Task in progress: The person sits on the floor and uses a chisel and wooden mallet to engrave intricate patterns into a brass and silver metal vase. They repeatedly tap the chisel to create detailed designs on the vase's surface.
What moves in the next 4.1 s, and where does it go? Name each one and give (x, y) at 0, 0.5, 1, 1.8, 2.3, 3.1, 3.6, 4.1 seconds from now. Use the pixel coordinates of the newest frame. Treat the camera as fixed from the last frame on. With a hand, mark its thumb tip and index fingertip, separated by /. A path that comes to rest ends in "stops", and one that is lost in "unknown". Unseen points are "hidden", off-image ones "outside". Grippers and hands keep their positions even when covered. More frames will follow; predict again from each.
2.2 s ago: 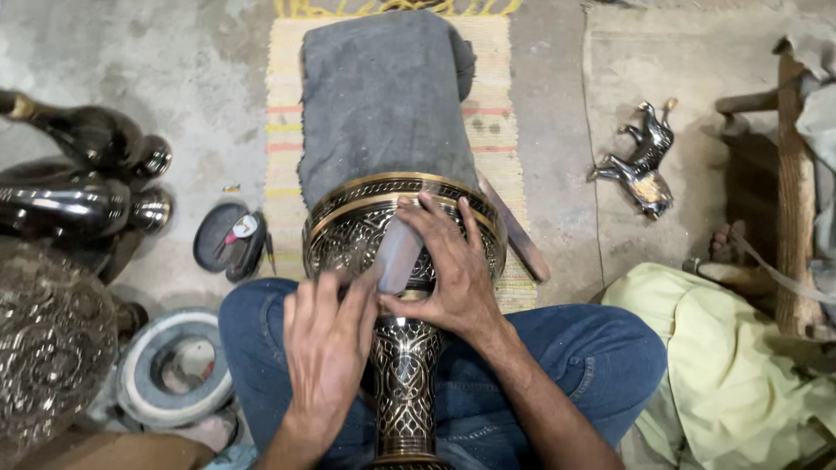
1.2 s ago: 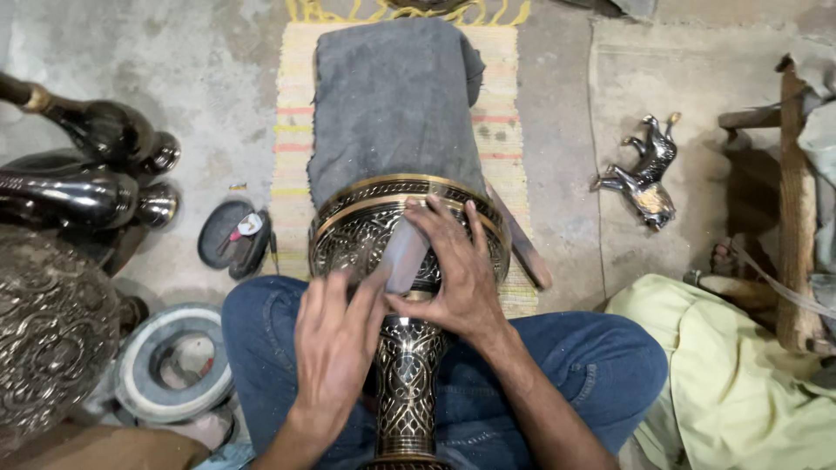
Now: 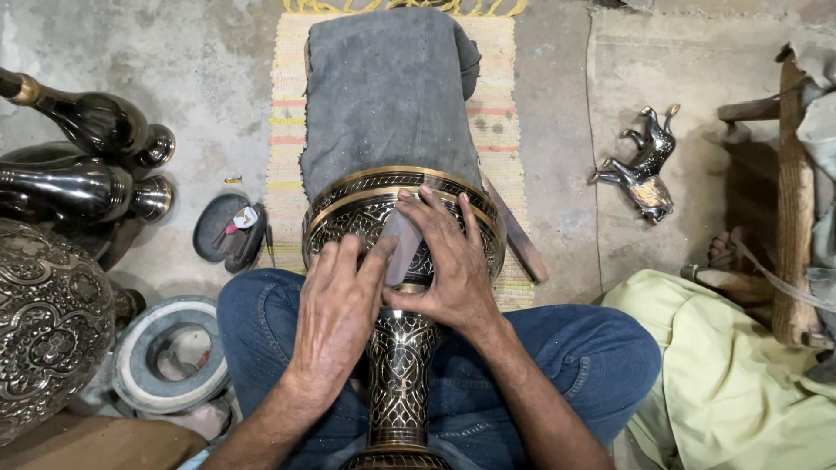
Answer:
left hand: (369, 289)/(378, 250) (379, 277)/(386, 239) (376, 278)/(381, 245) (376, 279)/(382, 242) (383, 275)/(381, 245) (377, 279)/(382, 242) (381, 277)/(382, 240) (383, 268)/(386, 236)

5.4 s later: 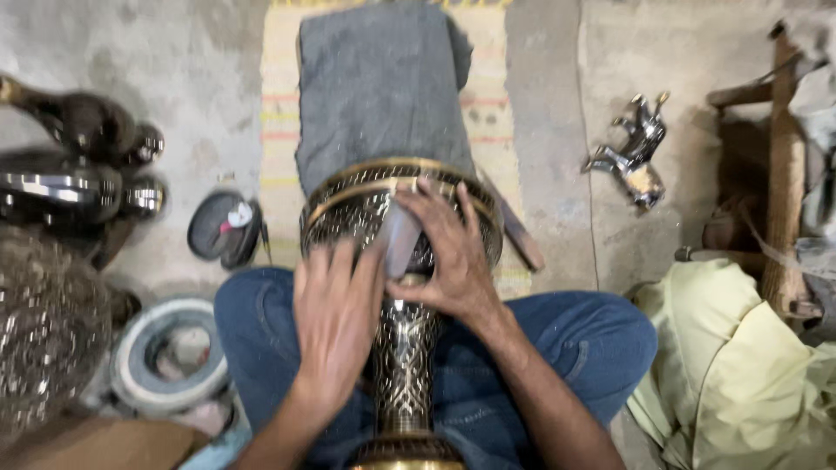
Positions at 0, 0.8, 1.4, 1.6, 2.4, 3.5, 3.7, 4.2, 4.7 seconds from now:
small metal chisel: hidden hidden (373, 232) (388, 256) (414, 267) (410, 265) stops
left hand: (380, 264)/(380, 231) (382, 262)/(383, 229) (370, 257)/(368, 230) (384, 269)/(388, 248) (408, 283)/(414, 265) (402, 283)/(402, 265) (401, 281)/(401, 260) stops
right hand: (388, 284)/(403, 200) (388, 284)/(401, 200) (385, 304)/(404, 202) (404, 282)/(423, 203) (431, 271)/(427, 258) stops

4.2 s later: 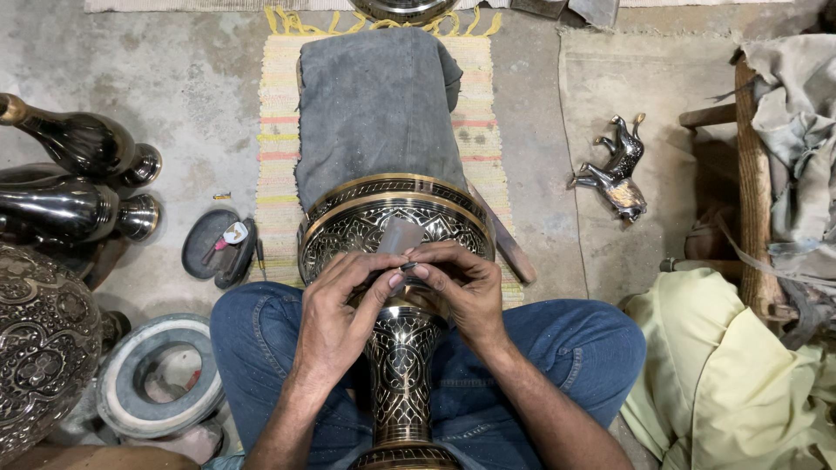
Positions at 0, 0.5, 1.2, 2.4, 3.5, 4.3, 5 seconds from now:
left hand: (396, 280)/(397, 260) (394, 280)/(394, 261) (366, 290)/(372, 248) (379, 266)/(380, 235) (380, 271)/(379, 237) (369, 266)/(375, 231) (369, 284)/(380, 241)
right hand: (421, 274)/(419, 260) (422, 273)/(420, 261) (377, 298)/(407, 208) (385, 290)/(407, 210) stops

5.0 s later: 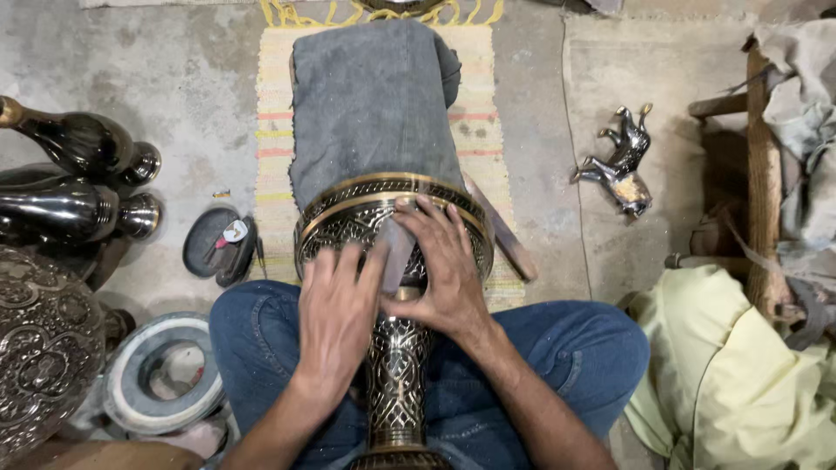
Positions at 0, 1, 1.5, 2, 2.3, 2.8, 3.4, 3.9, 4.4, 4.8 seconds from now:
grey sharpening stone: (395, 255) (395, 256) (393, 255) (396, 255) (397, 255) (389, 261) (390, 259) (388, 252) (276, 237) hidden
small metal chisel: hidden hidden hidden hidden hidden hidden hidden (372, 235) (265, 218) (251, 206)
wooden mallet stick: (503, 231) (503, 231) (503, 231) (503, 231) (503, 231) (503, 231) (503, 231) (503, 231) (503, 231) (518, 249)
left hand: (366, 294)/(375, 251) (367, 290)/(376, 247) (370, 291)/(374, 255) (370, 285)/(372, 248) (370, 287)/(373, 250) (373, 282)/(372, 251) (374, 286)/(373, 251) (412, 275)/(357, 235) (294, 237)/(256, 228) (274, 211)/(268, 199)
right hand: (380, 300)/(398, 218) (381, 295)/(400, 215) (383, 293)/(403, 214) (381, 295)/(400, 213) (380, 294)/(401, 216) (381, 295)/(400, 218) (380, 295)/(400, 215) (406, 312)/(431, 197) (503, 203)/(519, 176) (510, 224)/(517, 206)

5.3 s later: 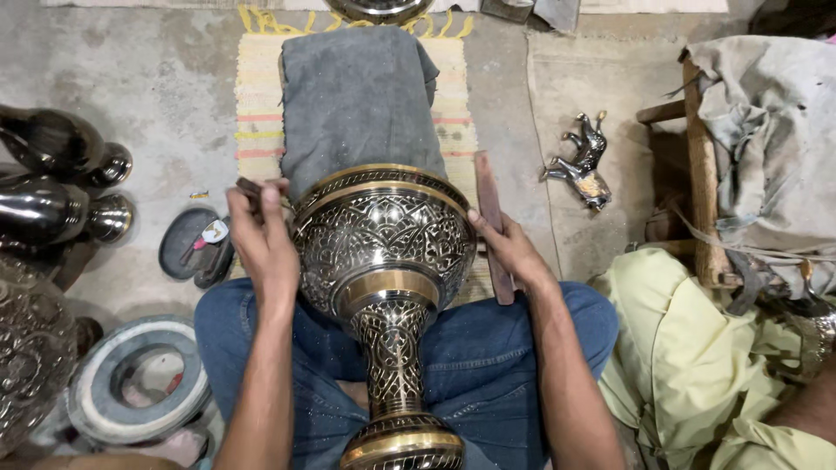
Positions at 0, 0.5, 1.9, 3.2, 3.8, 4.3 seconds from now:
small metal chisel: (257, 191) (264, 225) (413, 239) (412, 233) (403, 243) (407, 239)
wooden mallet stick: (494, 228) (469, 182) (496, 230) (522, 217) (482, 232) (486, 229)
left hand: (272, 186)/(272, 191) (275, 222)/(268, 225) (418, 256)/(426, 226) (423, 252)/(433, 219) (422, 253)/(427, 232) (422, 250)/(432, 225)
right hand: (473, 216)/(487, 216) (450, 195)/(469, 193) (496, 248)/(501, 206) (499, 233)/(511, 212) (498, 239)/(500, 222) (501, 235)/(511, 220)

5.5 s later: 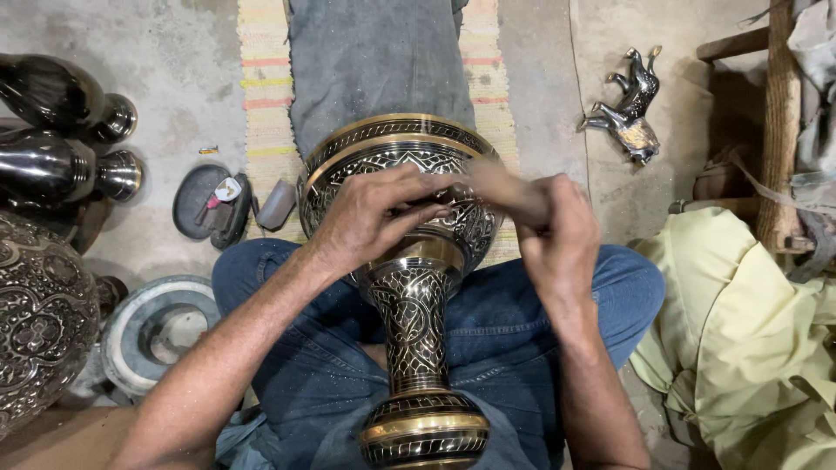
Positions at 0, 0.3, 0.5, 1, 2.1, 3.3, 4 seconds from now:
small metal chisel: (428, 197) (424, 195) (428, 195) (423, 201) (423, 202) (405, 186) (411, 186)
wooden mallet stick: (515, 196) (514, 193) (535, 185) (504, 200) (503, 200) (503, 151) (548, 148)
left hand: (438, 217)/(454, 178) (441, 217)/(458, 180) (441, 217)/(457, 181) (440, 215)/(452, 185) (438, 215)/(452, 182) (429, 198)/(423, 158) (430, 202)/(433, 160)
right hand: (518, 209)/(534, 190) (515, 205)/(536, 190) (522, 207)/(541, 186) (521, 210)/(530, 197) (522, 214)/(530, 198) (525, 177)/(524, 141) (529, 168)/(551, 153)

